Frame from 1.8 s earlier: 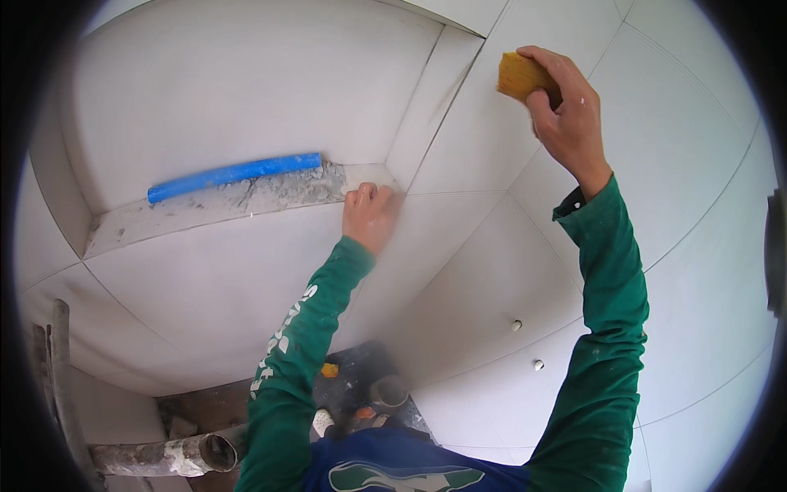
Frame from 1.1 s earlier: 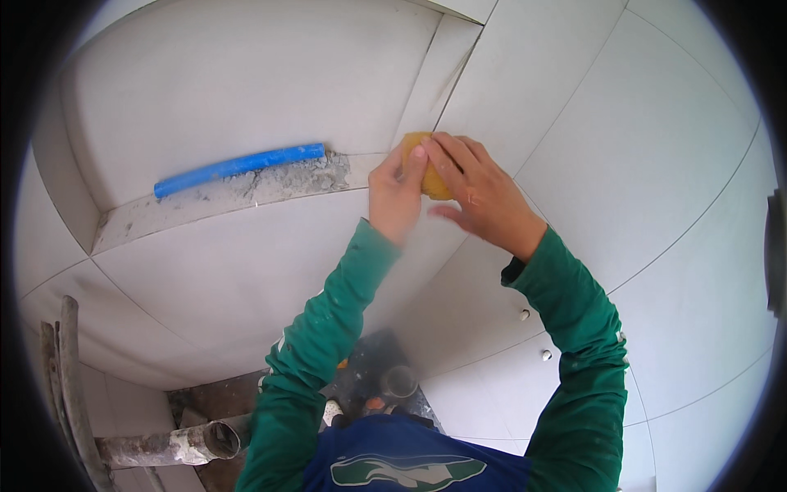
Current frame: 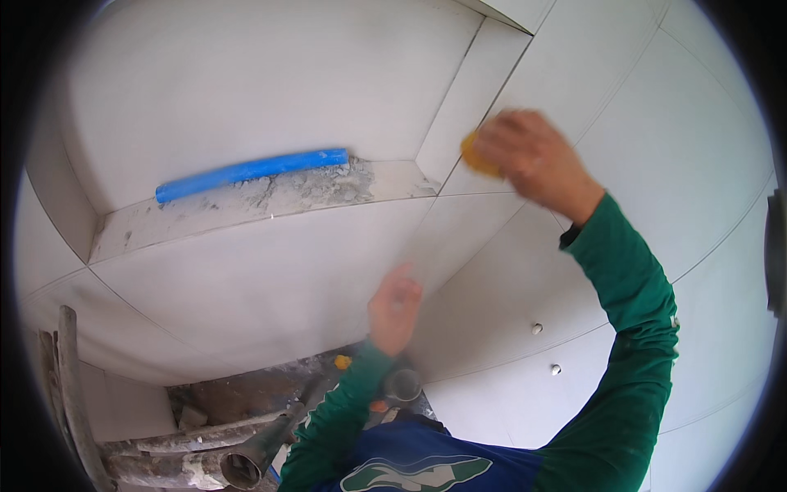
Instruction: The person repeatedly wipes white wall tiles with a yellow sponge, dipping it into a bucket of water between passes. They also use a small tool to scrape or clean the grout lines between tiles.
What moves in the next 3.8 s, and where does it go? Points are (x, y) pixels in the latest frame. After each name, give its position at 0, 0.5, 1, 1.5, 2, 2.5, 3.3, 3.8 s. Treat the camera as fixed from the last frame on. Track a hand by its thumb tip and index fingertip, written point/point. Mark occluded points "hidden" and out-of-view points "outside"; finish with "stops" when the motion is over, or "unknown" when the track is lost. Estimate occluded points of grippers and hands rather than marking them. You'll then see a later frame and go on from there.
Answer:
yellow sponge: (480, 153) (482, 117) (492, 110) (457, 138) (445, 26) (461, 28) (438, 80) (460, 28)
left hand: (417, 286)/(411, 266) (415, 301)/(411, 282) (401, 315)/(397, 300) (402, 325)/(400, 309) (406, 340)/(400, 324) (399, 347)/(394, 333) (400, 357)/(397, 343) (387, 355)/(382, 341)
right hand: (508, 153)/(485, 142) (508, 130)/(491, 114) (506, 123)/(497, 107) (462, 153)/(466, 118) (434, 52)/(441, 40) (448, 43)/(454, 22) (429, 97)/(439, 77) (448, 57)/(462, 26)

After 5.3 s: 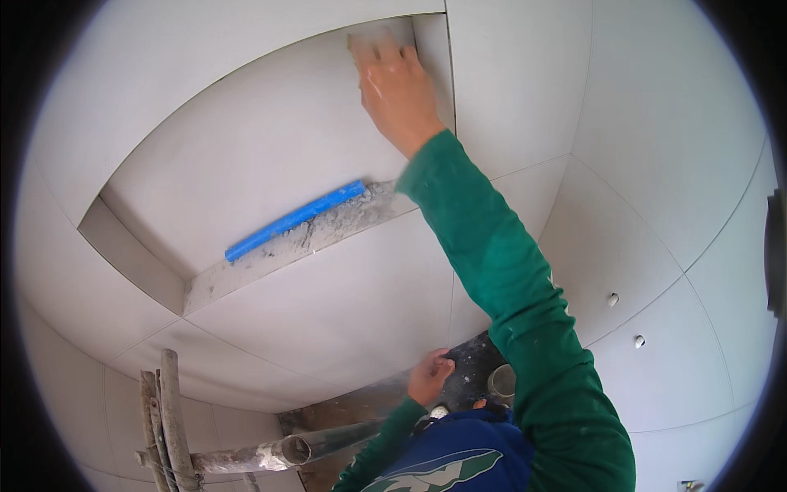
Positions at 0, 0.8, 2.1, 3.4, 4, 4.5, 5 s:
yellow sponge: (366, 44) (393, 81) (328, 62) (121, 180) (255, 306) (377, 364) (363, 256)
left hand: (450, 364)/(446, 352) (467, 370)/(463, 358) (433, 377)/(427, 366) (417, 395)/(408, 383) (392, 387)/(388, 377) (385, 369)/(379, 358) (379, 376)/(357, 357)
right hand: (371, 75)/(364, 55) (399, 90)/(400, 67) (304, 66)/(337, 44) (112, 186)/(135, 161) (253, 318)/(253, 288) (397, 380)/(370, 358) (365, 282)/(372, 227)

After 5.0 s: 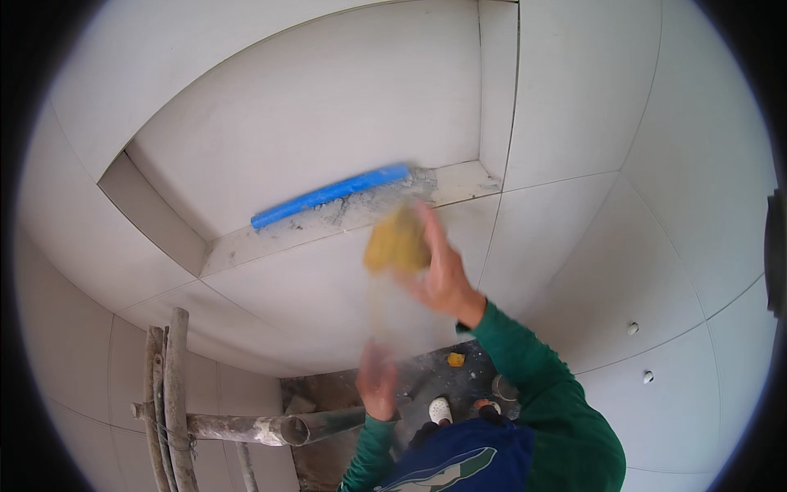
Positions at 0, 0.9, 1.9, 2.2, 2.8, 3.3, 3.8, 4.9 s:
yellow sponge: (397, 242) (164, 125) (211, 135) (226, 139) (445, 142) (427, 123) (433, 136) (532, 429)
left hand: (391, 364)/(372, 341) (399, 383)/(389, 368) (414, 383)/(404, 369) (420, 390)/(413, 373) (456, 392)/(452, 373) (453, 387)/(450, 370) (448, 398)/(445, 386) (482, 438)/(466, 431)
right hand: (395, 269)/(411, 213) (171, 141)/(171, 111) (182, 212)/(182, 207) (242, 142)/(231, 137) (461, 142)/(448, 127) (447, 129)/(430, 108) (446, 162)/(444, 131) (531, 435)/(532, 424)

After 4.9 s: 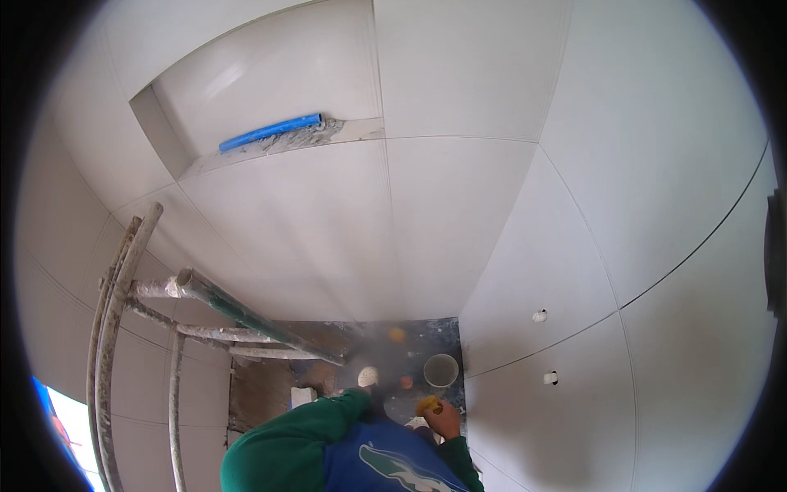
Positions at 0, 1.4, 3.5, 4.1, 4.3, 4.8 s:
yellow sponge: (428, 406) hidden (437, 379) (444, 375) stops
left hand: (387, 406)/(376, 397) (359, 420)/(356, 413) (381, 419)/(384, 417) (436, 380)/(434, 383) (438, 371)/(444, 374) (435, 360)/(442, 366)
right hand: (423, 411)/(432, 402) (406, 407)/(420, 402) (432, 380)/(440, 374) (437, 372)/(440, 368) (439, 369)/(439, 369) (437, 366)/(434, 370)

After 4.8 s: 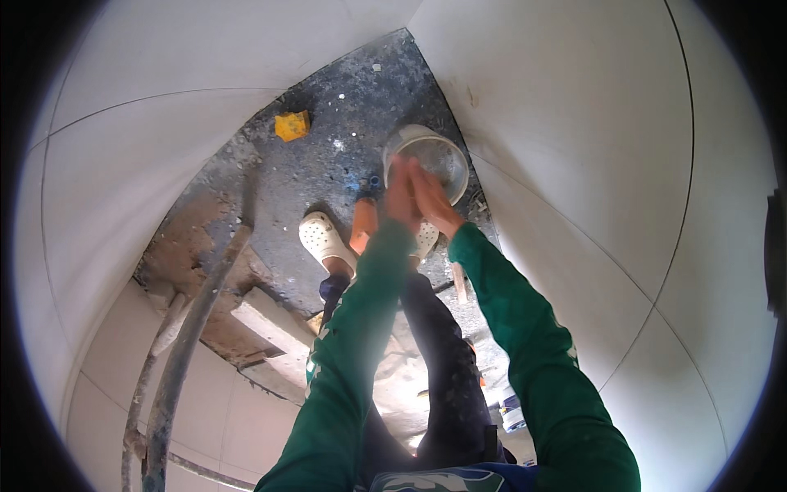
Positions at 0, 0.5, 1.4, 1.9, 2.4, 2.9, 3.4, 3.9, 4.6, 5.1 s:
yellow sponge: (291, 125) (291, 125) (394, 174) hidden hidden hidden hidden hidden hidden hidden
small pale scraper tool: hidden hidden (491, 244) (497, 252) (530, 413) hidden hidden hidden hidden hidden
left hand: (396, 162)/(415, 162) (437, 188)/(416, 179) (395, 201)/(388, 184) (431, 194)/(426, 185) (510, 448)/(511, 380) unknown
right hand: (406, 169)/(401, 173) (432, 124)/(434, 123) (474, 232)/(478, 228) (482, 265)/(486, 255) (517, 439)/(527, 393) unknown

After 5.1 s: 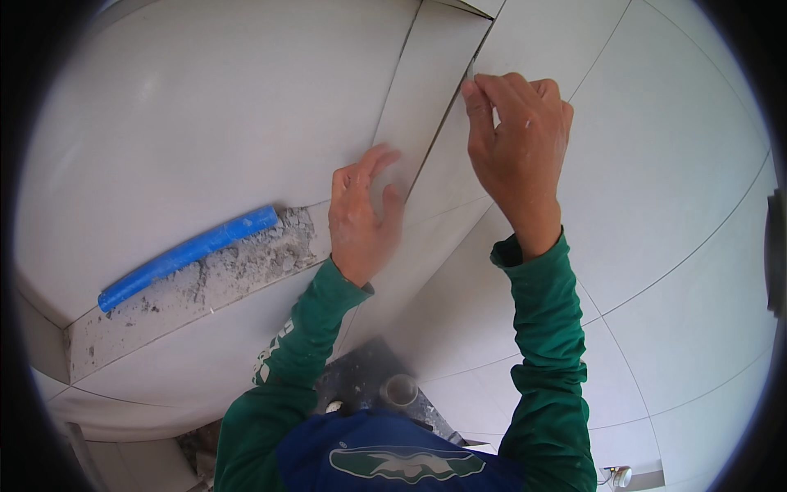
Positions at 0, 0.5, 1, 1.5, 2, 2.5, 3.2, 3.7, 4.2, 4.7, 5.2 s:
small pale scraper tool: (471, 71) (432, 151) (438, 154) (444, 157) (421, 297) (415, 362) (390, 342) (416, 280) (417, 198) (415, 199) (409, 208)
left hand: (380, 188)/(378, 139) (375, 192)/(378, 143) (369, 194)/(378, 150) (369, 196)/(378, 151) (401, 289)/(395, 258) (390, 400)/(384, 389) (390, 352)/(366, 324) (348, 382)/(327, 366) (323, 398)/(307, 387) (326, 405)/(310, 394) (327, 408)/(311, 399)
right hand: (480, 95)/(477, 99) (436, 167)/(438, 171) (428, 188)/(426, 188) (461, 160)/(461, 171) (423, 305)/(423, 300) (416, 367)/(418, 363) (398, 355)/(391, 350) (415, 294)/(421, 285) (414, 208)/(420, 206) (414, 206)/(419, 206) (405, 218)/(408, 220)

